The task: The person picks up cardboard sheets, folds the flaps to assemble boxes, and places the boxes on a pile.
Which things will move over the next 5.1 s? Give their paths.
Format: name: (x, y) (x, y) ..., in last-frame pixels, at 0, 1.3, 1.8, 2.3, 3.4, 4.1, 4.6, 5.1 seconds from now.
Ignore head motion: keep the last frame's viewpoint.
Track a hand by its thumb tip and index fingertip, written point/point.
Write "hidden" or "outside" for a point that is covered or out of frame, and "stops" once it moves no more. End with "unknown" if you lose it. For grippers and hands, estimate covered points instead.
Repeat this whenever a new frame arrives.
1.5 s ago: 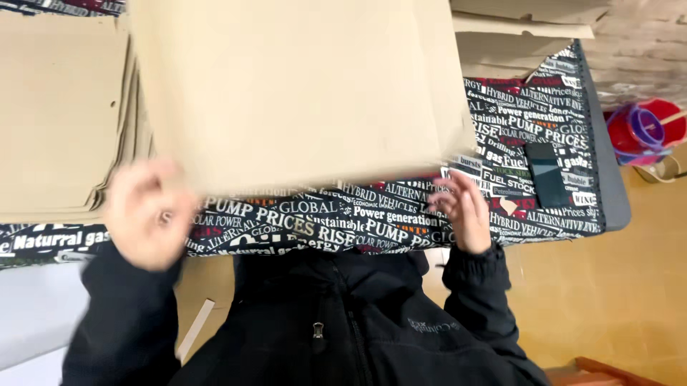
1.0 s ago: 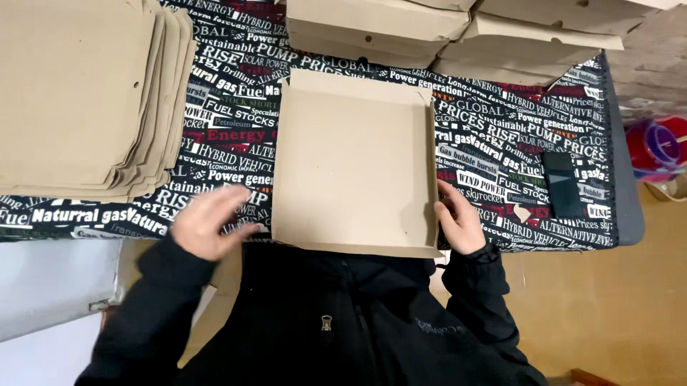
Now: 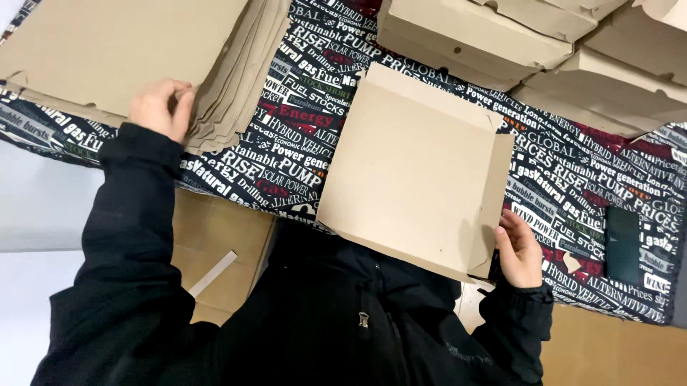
brown cardboard box base: (416, 175) (370, 157) stops
brown cardboard box lid with holes: (123, 48) (255, 110) (238, 99) (262, 89) (482, 184) (496, 187) (519, 189) (516, 203)
left hand: (190, 94)/(192, 93) (131, 146)/(142, 119) (170, 147)/(172, 130) (147, 150)/(140, 140) (371, 240)/(368, 238) (388, 237)/(391, 233) (377, 114)/(399, 103) (404, 98)/(405, 98)
right hand: (500, 230)/(506, 211) (340, 145)/(345, 111) (367, 114)/(353, 64) (475, 88)/(483, 63) (419, 283)/(427, 260) (436, 258)/(428, 250) (447, 260)/(439, 252) (460, 301)/(465, 284)

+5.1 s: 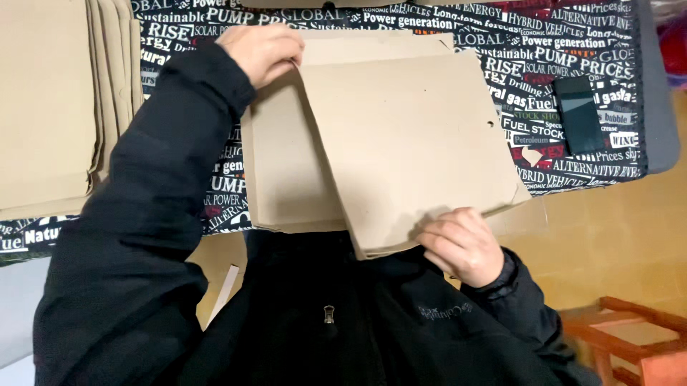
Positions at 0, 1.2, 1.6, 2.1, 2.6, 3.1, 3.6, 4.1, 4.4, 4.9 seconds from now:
brown cardboard box base: (301, 139) (301, 139) (301, 139) (301, 139) (301, 139) (301, 139) (301, 139) (301, 139) (301, 139) (348, 127)
brown cardboard box lid with holes: (408, 148) (381, 112) (381, 115) (382, 113) (391, 107) (401, 111) (445, 129) (519, 119) (602, 118) (618, 118)
left hand: (293, 62)/(294, 61) (282, 179)/(295, 168) (277, 172)/(287, 161) (294, 171)/(293, 168) (293, 175)/(302, 172) (308, 174)/(308, 172) (338, 207)/(342, 200) (340, 229)/(341, 194) (286, 245)/(256, 196) (265, 213)/(268, 215)
right hand: (417, 253)/(417, 234) (428, 218)/(429, 208) (432, 209)/(434, 210) (431, 209)/(434, 210) (430, 207)/(431, 204) (452, 207)/(495, 174) (529, 210)/(502, 197) (533, 242)/(535, 208) (569, 233)/(596, 203) (546, 219)/(591, 193)

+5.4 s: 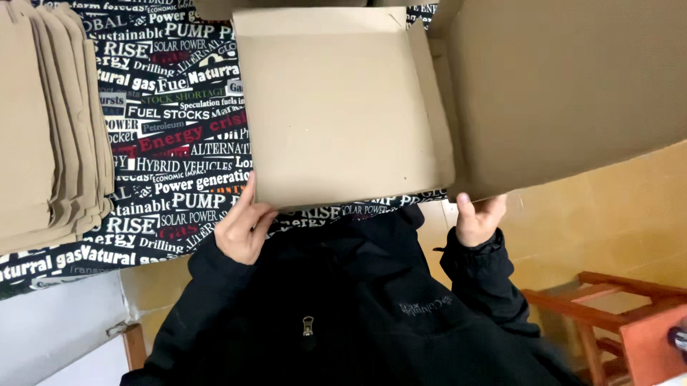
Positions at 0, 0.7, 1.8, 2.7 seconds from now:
brown cardboard box base: (341, 110) (327, 118) (334, 219) hidden
brown cardboard box lid with holes: (564, 86) (451, 89) (331, 119) (327, 128)
left hand: (271, 209)/(273, 209) (218, 68)/(216, 57) (243, 53)/(247, 39) (223, 120)/(220, 96)
right hand: (460, 192)/(493, 168) (425, 197)/(438, 187) (404, 209)/(399, 175) (390, 211)/(386, 193)

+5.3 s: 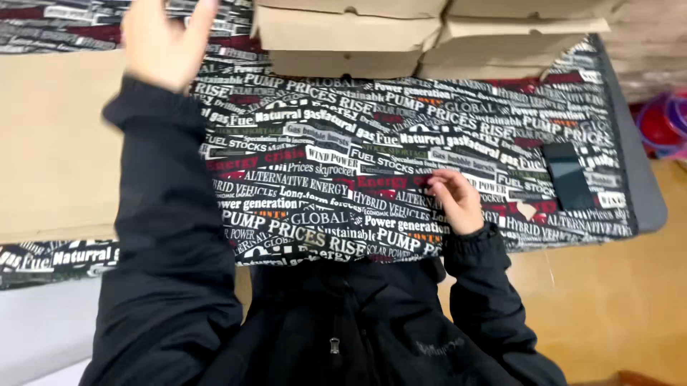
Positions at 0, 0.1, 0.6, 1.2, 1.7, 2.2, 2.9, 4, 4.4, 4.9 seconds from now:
brown cardboard box base: (59, 145) (59, 145) (3, 159) (16, 193) (245, 204) (352, 185) (343, 171) (362, 169) (378, 177) (385, 170)
left hand: outside (152, 81)/(122, 68) (133, 187)/(119, 185) (172, 224)/(173, 227) (271, 309)/(276, 305) (282, 279)/(280, 270) (292, 244)/(293, 244) (301, 240)/(299, 239) (281, 243)/(280, 245) (281, 239)/(281, 242)
right hand: (437, 184)/(435, 171) (433, 185)/(431, 172) (431, 183)/(428, 171) (415, 190)/(414, 176) (351, 240)/(339, 227) (404, 261)/(406, 258) (381, 251)/(383, 250) (406, 271)/(402, 235) (480, 134)/(497, 129) (470, 129)/(466, 115)

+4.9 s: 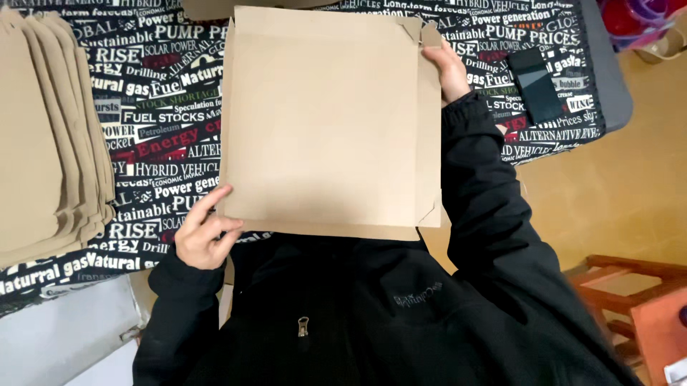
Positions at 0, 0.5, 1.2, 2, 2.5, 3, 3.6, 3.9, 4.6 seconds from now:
brown cardboard box base: (331, 123) (330, 122) (332, 122) (368, 105) (332, 129) stops
brown cardboard box lid with holes: (21, 139) (21, 139) (21, 139) (21, 139) (21, 139) outside (25, 232) (130, 198) (124, 192)
left hand: (238, 220)/(239, 224) (239, 221)/(241, 224) (242, 217)/(243, 221) (303, 185)/(295, 190) (236, 192)/(213, 182) (31, 202)/(39, 203) (202, 276)/(207, 271) (212, 304)/(213, 293) (188, 296)/(185, 299)
right hand: (426, 52)/(420, 35) (426, 41)/(414, 31) (429, 30)/(409, 38) (462, 5)/(447, 24) (412, 182)/(412, 153) (394, 181)/(394, 177) (264, 224)/(240, 208) (259, 237)/(256, 231) (242, 238)/(247, 228)

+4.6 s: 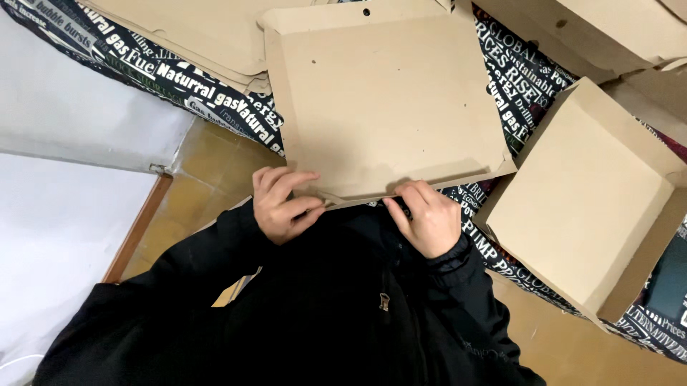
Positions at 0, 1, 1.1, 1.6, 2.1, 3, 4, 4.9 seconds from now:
brown cardboard box lid with holes: (384, 102) (405, 99) (402, 98) (472, 159) (521, 176) (476, 192) (477, 199) (587, 188)
left hand: (327, 207)/(316, 206) (338, 207)/(326, 191) (322, 201)/(311, 192) (250, 207)/(270, 195) (359, 194)/(369, 190) (461, 57)/(457, 40) (457, 54)/(462, 53) outside
right hand: (386, 198)/(396, 194) (386, 204)/(390, 196) (391, 211)/(396, 194) (615, 206)/(615, 184) (648, 208)/(645, 194) (677, 183)/(644, 159) (673, 176)/(647, 159) (598, 287)/(597, 269)

